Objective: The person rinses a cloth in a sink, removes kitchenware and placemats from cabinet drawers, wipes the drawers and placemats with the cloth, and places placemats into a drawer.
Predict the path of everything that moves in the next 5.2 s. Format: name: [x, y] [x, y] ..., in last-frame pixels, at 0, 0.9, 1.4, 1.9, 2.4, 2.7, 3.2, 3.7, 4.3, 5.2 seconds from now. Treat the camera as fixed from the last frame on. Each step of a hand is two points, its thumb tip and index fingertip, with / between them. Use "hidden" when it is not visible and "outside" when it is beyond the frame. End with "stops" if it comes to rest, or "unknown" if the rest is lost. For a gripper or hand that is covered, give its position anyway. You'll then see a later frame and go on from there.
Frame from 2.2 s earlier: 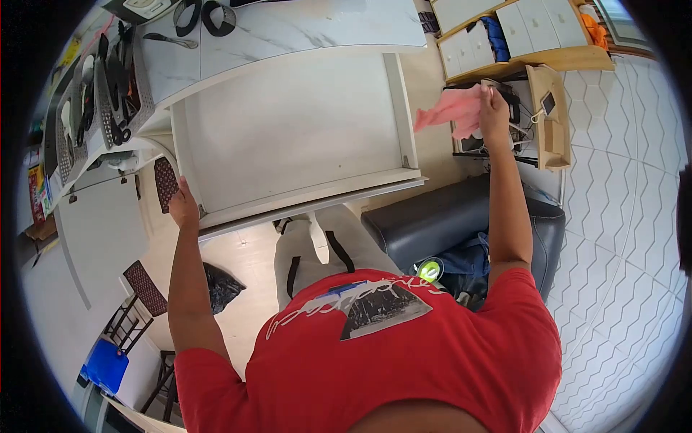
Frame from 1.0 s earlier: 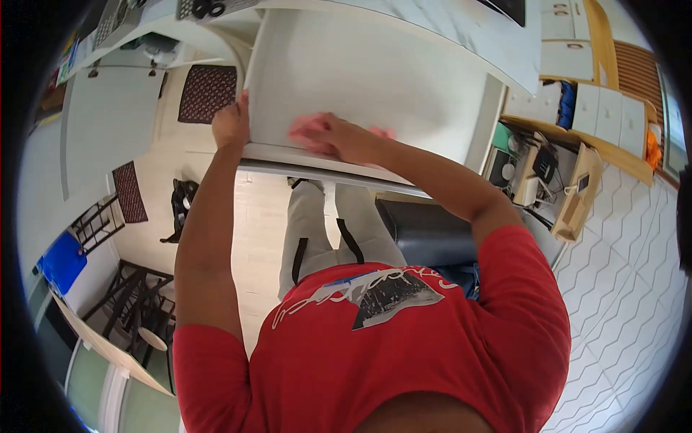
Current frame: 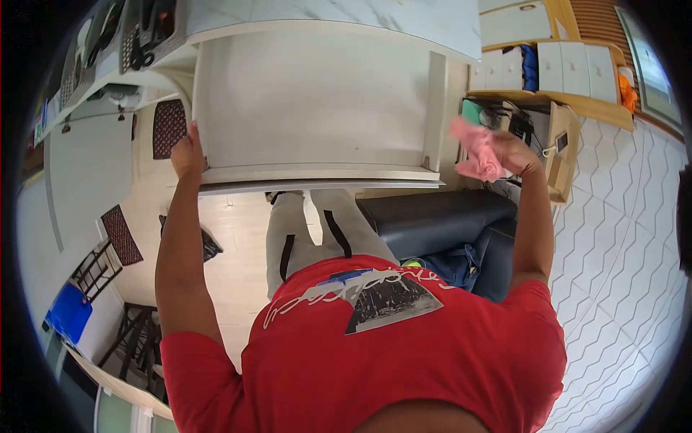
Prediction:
pink cleaning cloth: [479, 152] [437, 114] [392, 98] [361, 116] [400, 131] [355, 128] [214, 141] [209, 129] [229, 48] [409, 109]
right hand: [488, 136]/[480, 140] [484, 103]/[471, 93] [365, 110]/[360, 85] [372, 127]/[361, 116] [406, 146]/[400, 122] [361, 156]/[346, 130] [231, 155]/[218, 153] [219, 142]/[211, 143] [227, 46]/[221, 37] [397, 109]/[424, 99]

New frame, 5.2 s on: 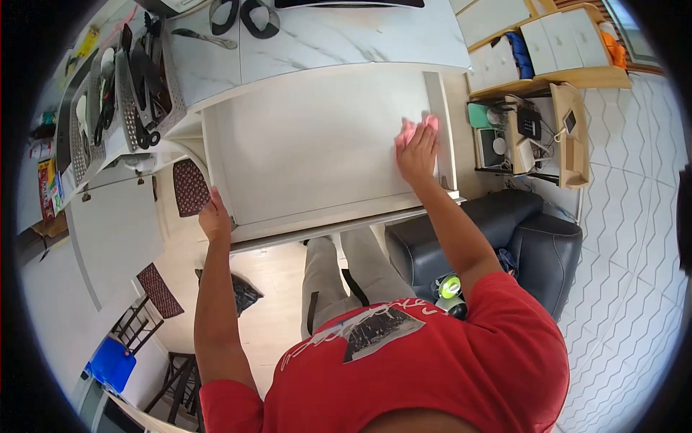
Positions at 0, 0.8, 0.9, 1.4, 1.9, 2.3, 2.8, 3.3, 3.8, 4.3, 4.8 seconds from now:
pink cleaning cloth: [415, 134] [299, 97] [346, 82] [425, 133] [257, 164] [310, 201] [451, 184] [489, 133] [508, 136] [288, 162] [232, 126]
right hand: [403, 137]/[427, 121] [292, 108]/[294, 87] [329, 84]/[335, 72] [417, 154]/[423, 129] [257, 197]/[241, 176] [314, 209]/[318, 209] [443, 190]/[448, 184] [510, 131]/[514, 133] [527, 116]/[524, 121] [316, 146]/[321, 128] [227, 149]/[222, 128]

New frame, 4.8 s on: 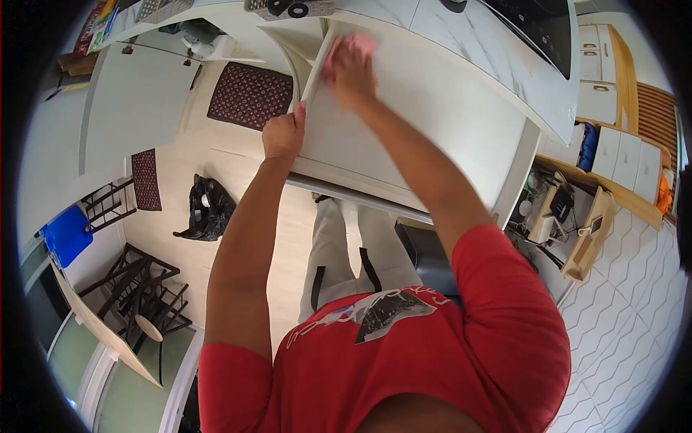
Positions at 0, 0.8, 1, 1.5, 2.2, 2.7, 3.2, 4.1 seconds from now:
pink cleaning cloth: [349, 56] [365, 173] [333, 97] [419, 139] [486, 185] [403, 111] [421, 153] [489, 220]
stack of white bordered placemats: [283, 52] [285, 51] [285, 52] [293, 49] [289, 52] [288, 55] [267, 94] [250, 207]
left hand: [305, 104]/[296, 126] [304, 104]/[294, 126] [302, 104]/[291, 126] [300, 106]/[290, 133] [302, 102]/[288, 126] [303, 103]/[289, 124] [268, 120]/[263, 104] [208, 199]/[198, 185]
right hand: [329, 74]/[337, 52] [365, 179]/[364, 175] [336, 113]/[328, 107] [453, 44]/[461, 34] [483, 183]/[496, 176] [412, 123]/[417, 114] [416, 148]/[418, 139] [484, 218]/[489, 219]

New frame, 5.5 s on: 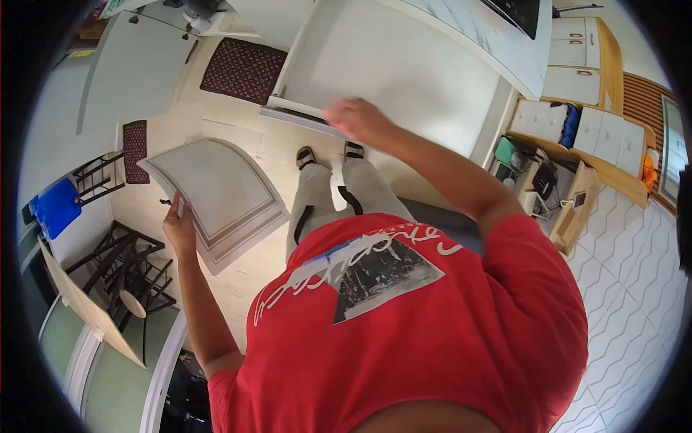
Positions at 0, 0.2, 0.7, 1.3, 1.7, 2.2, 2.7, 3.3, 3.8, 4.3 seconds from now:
pink cleaning cloth: [337, 114] [458, 169] [262, 91] [467, 150] [342, 71] [475, 144] [530, 169] [280, 108] [154, 20] outside
stack of white bordered placemats: [216, 199] [225, 196] [215, 191] [226, 198] [223, 188] [163, 189] [52, 169] hidden hidden hidden
white bordered placemat: [214, 193] [223, 190] [213, 185] [224, 192] [221, 182] [161, 182] [49, 163] hidden hidden hidden
left hand: [186, 204]/[177, 191] [190, 199]/[182, 187] [193, 212]/[184, 201] [196, 205]/[187, 192] [196, 207]/[186, 194] [135, 198]/[96, 175] unknown
right hand: [340, 124]/[336, 121] [455, 177]/[451, 169] [278, 105]/[275, 106] [470, 134]/[471, 123] [318, 81]/[310, 68] [460, 163]/[461, 162] [527, 151]/[524, 151] [267, 66]/[274, 80] outside/[152, 5] outside

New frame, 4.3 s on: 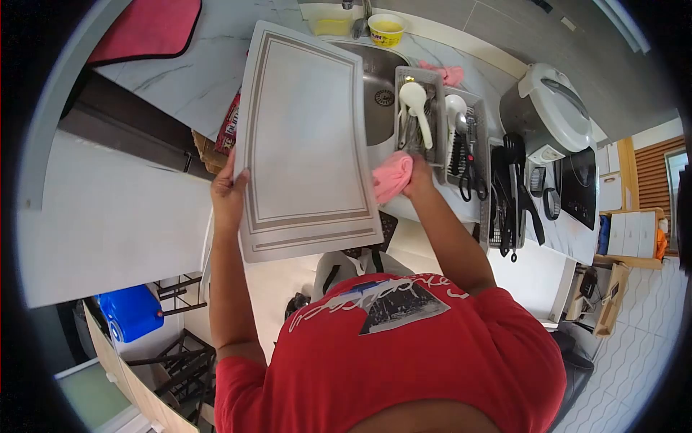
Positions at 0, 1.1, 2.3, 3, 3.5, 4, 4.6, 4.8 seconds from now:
pink cleaning cloth: [393, 175] [474, 255] [396, 212] [351, 244] [320, 221] [361, 149] [404, 152] [352, 139]
stack of white bordered placemats: [308, 143] [352, 164] [296, 192] [350, 165] [344, 167] [353, 168] [343, 178] [350, 180]
white bordered placemat: [308, 130] [353, 158] [298, 187] [355, 165] [351, 167] [355, 168] [347, 179] [352, 180]
left hand: [248, 172]/[237, 147] [293, 172]/[285, 155] [252, 186]/[252, 151] [280, 102]/[277, 80] [283, 185]/[287, 182] [282, 175]/[288, 174] [273, 185]/[278, 183] [277, 188]/[282, 186]
right hand: [410, 151]/[397, 151] [508, 250]/[499, 246] [409, 188]/[397, 196] [366, 214]/[360, 214] [327, 194]/[330, 183] [351, 162]/[360, 143] [383, 159]/[395, 143] [332, 155]/[340, 135]

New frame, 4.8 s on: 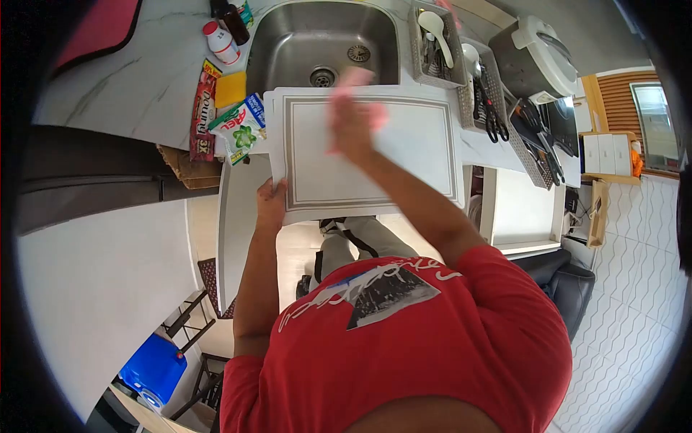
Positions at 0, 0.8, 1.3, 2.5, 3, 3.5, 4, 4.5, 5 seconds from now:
pink cleaning cloth: [356, 106] [300, 120] [294, 140] [395, 96] [307, 121] [449, 164] [460, 188] [622, 248] [469, 161]
stack of white bordered placemats: [365, 152] [322, 153] [322, 105] [307, 127] [332, 137] [326, 145] [299, 131] [326, 143] [328, 150]
white bordered placemat: [369, 152] [328, 153] [323, 103] [314, 127] [338, 137] [332, 145] [361, 167] [608, 136] [468, 100]
left hand: [283, 182]/[287, 178] [233, 195]/[239, 190] [278, 173]/[281, 166] [264, 191]/[267, 188] [270, 195]/[272, 190] [258, 200]/[263, 196] [246, 190]/[254, 191] [253, 181]/[233, 178] [373, 117]/[378, 116]
right hand: [335, 128]/[340, 103] [320, 122]/[309, 111] [296, 172]/[283, 159] [390, 118]/[390, 98] [314, 141]/[306, 122] [446, 150]/[443, 157] [466, 159]/[464, 166] [650, 237]/[653, 218] [429, 160]/[424, 143]

